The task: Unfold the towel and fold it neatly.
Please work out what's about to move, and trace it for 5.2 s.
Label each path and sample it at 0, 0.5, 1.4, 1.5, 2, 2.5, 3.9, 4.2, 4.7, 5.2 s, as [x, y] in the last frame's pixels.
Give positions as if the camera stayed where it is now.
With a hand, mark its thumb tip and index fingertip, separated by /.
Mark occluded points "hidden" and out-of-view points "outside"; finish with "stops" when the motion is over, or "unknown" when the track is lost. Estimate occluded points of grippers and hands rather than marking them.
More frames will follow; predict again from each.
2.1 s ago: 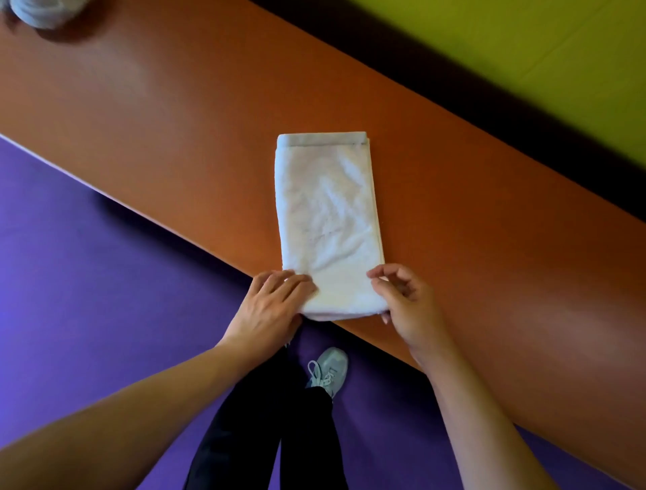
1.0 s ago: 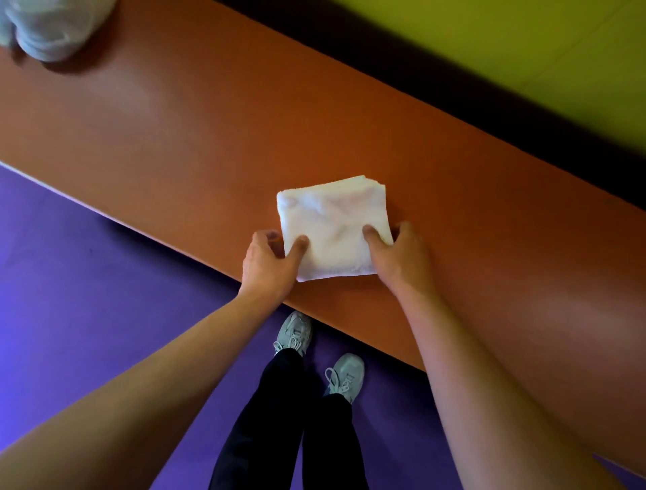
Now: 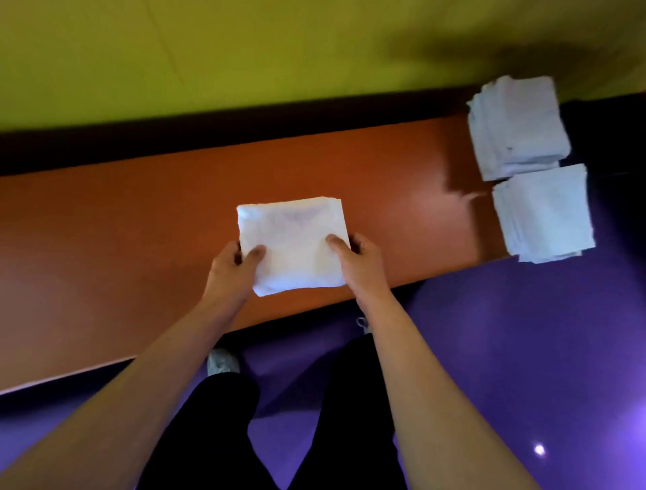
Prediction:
white towel: [294, 245] [436, 214] [501, 127] [504, 125] [511, 123] stops
white towel with a tag: outside outside outside outside outside outside outside outside outside [24, 302]
left hand: [259, 245]/[257, 251] [435, 205]/[431, 208] [509, 149]/[508, 122] [508, 147]/[509, 119] [455, 150]/[449, 126] [279, 217]/[265, 192] outside outside outside outside
right hand: [331, 239]/[330, 245] [498, 204]/[492, 202] [542, 136]/[537, 128] [544, 134]/[541, 126] [470, 138]/[469, 117] [313, 178]/[303, 155] outside outside outside [31, 282]/[38, 276]

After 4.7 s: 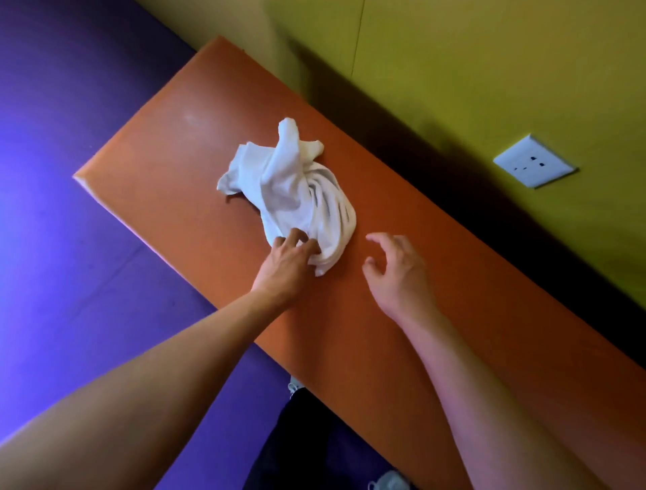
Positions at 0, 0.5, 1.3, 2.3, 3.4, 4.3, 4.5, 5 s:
white towel with a tag: [295, 197] [372, 320] outside outside [530, 435] [538, 416] [569, 437] [580, 465]
left hand: [306, 263]/[315, 249] [426, 406]/[433, 388] outside outside [519, 310]/[522, 290] outside outside outside
right hand: [368, 259]/[369, 238] [439, 361]/[439, 351] outside outside outside outside outside outside

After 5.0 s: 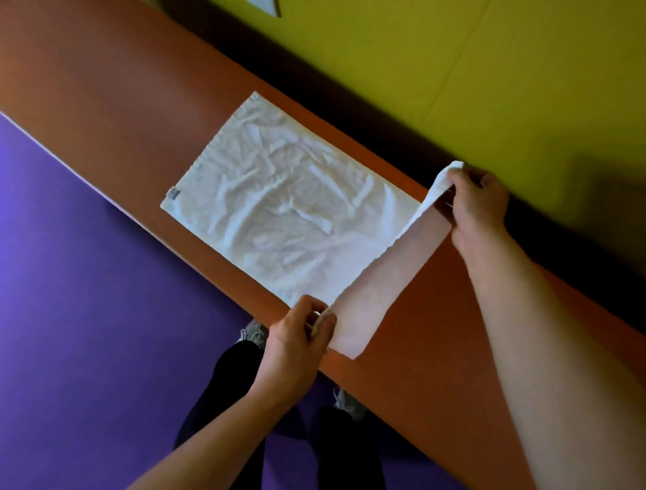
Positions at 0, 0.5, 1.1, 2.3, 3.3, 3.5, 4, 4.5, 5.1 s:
white towel with a tag: [318, 232] [241, 179] [269, 191] [304, 260] [325, 229] [319, 226] [323, 234] [328, 245] [313, 281]
left hand: [333, 312]/[329, 321] [183, 196]/[181, 200] [176, 199]/[166, 197] [201, 283]/[202, 285] [274, 213]/[277, 189] [291, 271]/[309, 247] [298, 255]/[306, 231] [274, 322]/[284, 284] [250, 315]/[248, 311]
right hand: [452, 170]/[454, 169] [294, 70]/[298, 71] [284, 177]/[294, 174] [351, 361]/[362, 360] [411, 248]/[433, 242] [389, 250]/[405, 217] [350, 301]/[362, 293] [295, 340]/[320, 301] [310, 353]/[310, 348]

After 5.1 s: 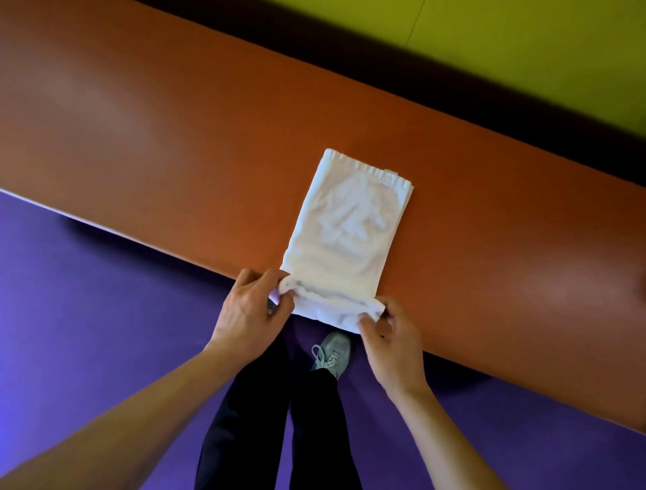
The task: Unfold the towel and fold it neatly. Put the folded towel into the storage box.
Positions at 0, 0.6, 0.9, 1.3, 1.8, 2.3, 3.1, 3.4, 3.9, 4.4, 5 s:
white towel with a tag: [343, 240] [346, 231] [346, 250] [374, 290] [590, 425] outside outside outside outside outside hidden
left hand: [286, 297]/[283, 293] [305, 173]/[293, 180] [309, 237]/[293, 226] [342, 264]/[337, 250] outside outside outside outside outside outside outside
right hand: [363, 317]/[361, 312] [391, 201]/[400, 208] [366, 261]/[386, 267] [430, 315]/[440, 311] outside outside outside outside outside outside outside

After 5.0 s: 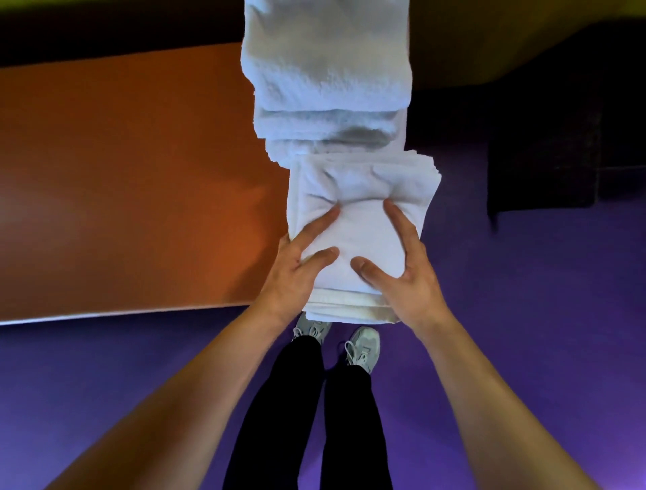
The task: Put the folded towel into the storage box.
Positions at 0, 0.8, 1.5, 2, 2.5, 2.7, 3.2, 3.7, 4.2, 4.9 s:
short stack of folded white towels: [358, 234] [489, 253] outside outside outside outside [625, 129] [636, 131] stops
left hand: [338, 251]/[340, 213] [502, 283]/[509, 221] outside outside outside outside outside/[643, 113] outside outside outside
right hand: [355, 258]/[390, 202] [518, 296]/[589, 229] outside outside outside outside outside outside outside outside

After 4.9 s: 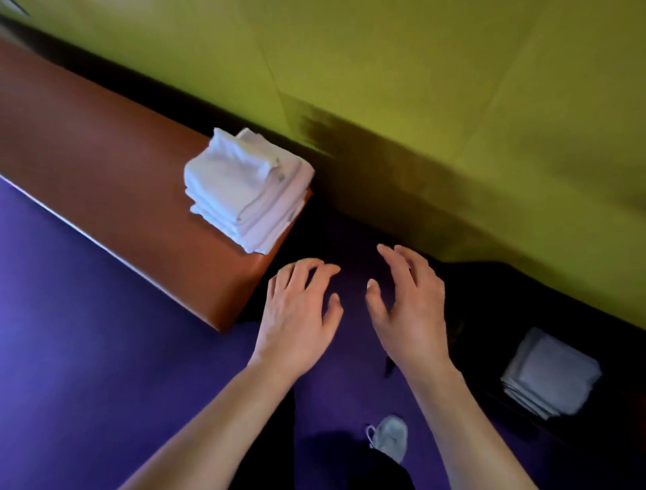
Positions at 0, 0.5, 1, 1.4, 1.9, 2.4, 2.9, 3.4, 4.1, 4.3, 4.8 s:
tall stack of folded white towels: [247, 190] [247, 190] [267, 192] [268, 195] [267, 199] [267, 208] [334, 253] [493, 371] [507, 349] [500, 340] [492, 347]
left hand: [333, 295]/[334, 268] [211, 198]/[221, 184] [224, 174]/[238, 161] [230, 175]/[242, 158] [230, 185]/[243, 169] [240, 203]/[246, 181] [311, 251]/[326, 224] [497, 388]/[504, 353] [506, 343]/[515, 329] [494, 333]/[503, 320] [483, 342]/[490, 322]
right hand: [374, 282]/[386, 248] [248, 209]/[256, 187] [228, 184]/[250, 169] [239, 187]/[260, 167] [251, 198]/[267, 176] [261, 210]/[275, 188] [337, 268]/[362, 244] [528, 409]/[552, 378] [527, 355]/[535, 341] [518, 347]/[525, 334] [494, 352]/[509, 330]

